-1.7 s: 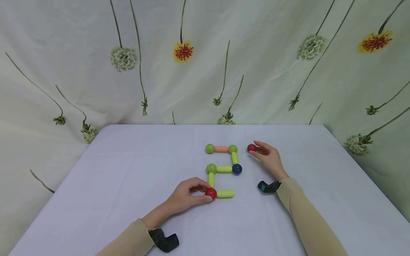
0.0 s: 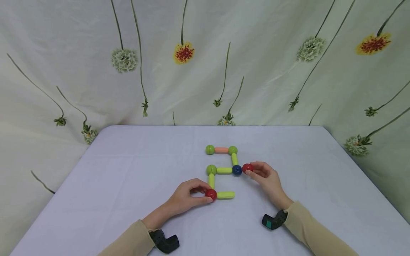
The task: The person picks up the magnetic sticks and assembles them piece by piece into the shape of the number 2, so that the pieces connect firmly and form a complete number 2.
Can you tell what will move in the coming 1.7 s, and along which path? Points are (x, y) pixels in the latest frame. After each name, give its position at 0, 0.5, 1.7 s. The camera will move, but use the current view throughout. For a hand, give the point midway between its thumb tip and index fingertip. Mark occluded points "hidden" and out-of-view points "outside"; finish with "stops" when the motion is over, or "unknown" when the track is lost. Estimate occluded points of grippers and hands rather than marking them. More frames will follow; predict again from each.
red magnetic ball: (247, 169) (244, 179) (242, 191)
right hand: (240, 167) (235, 177) (231, 191)

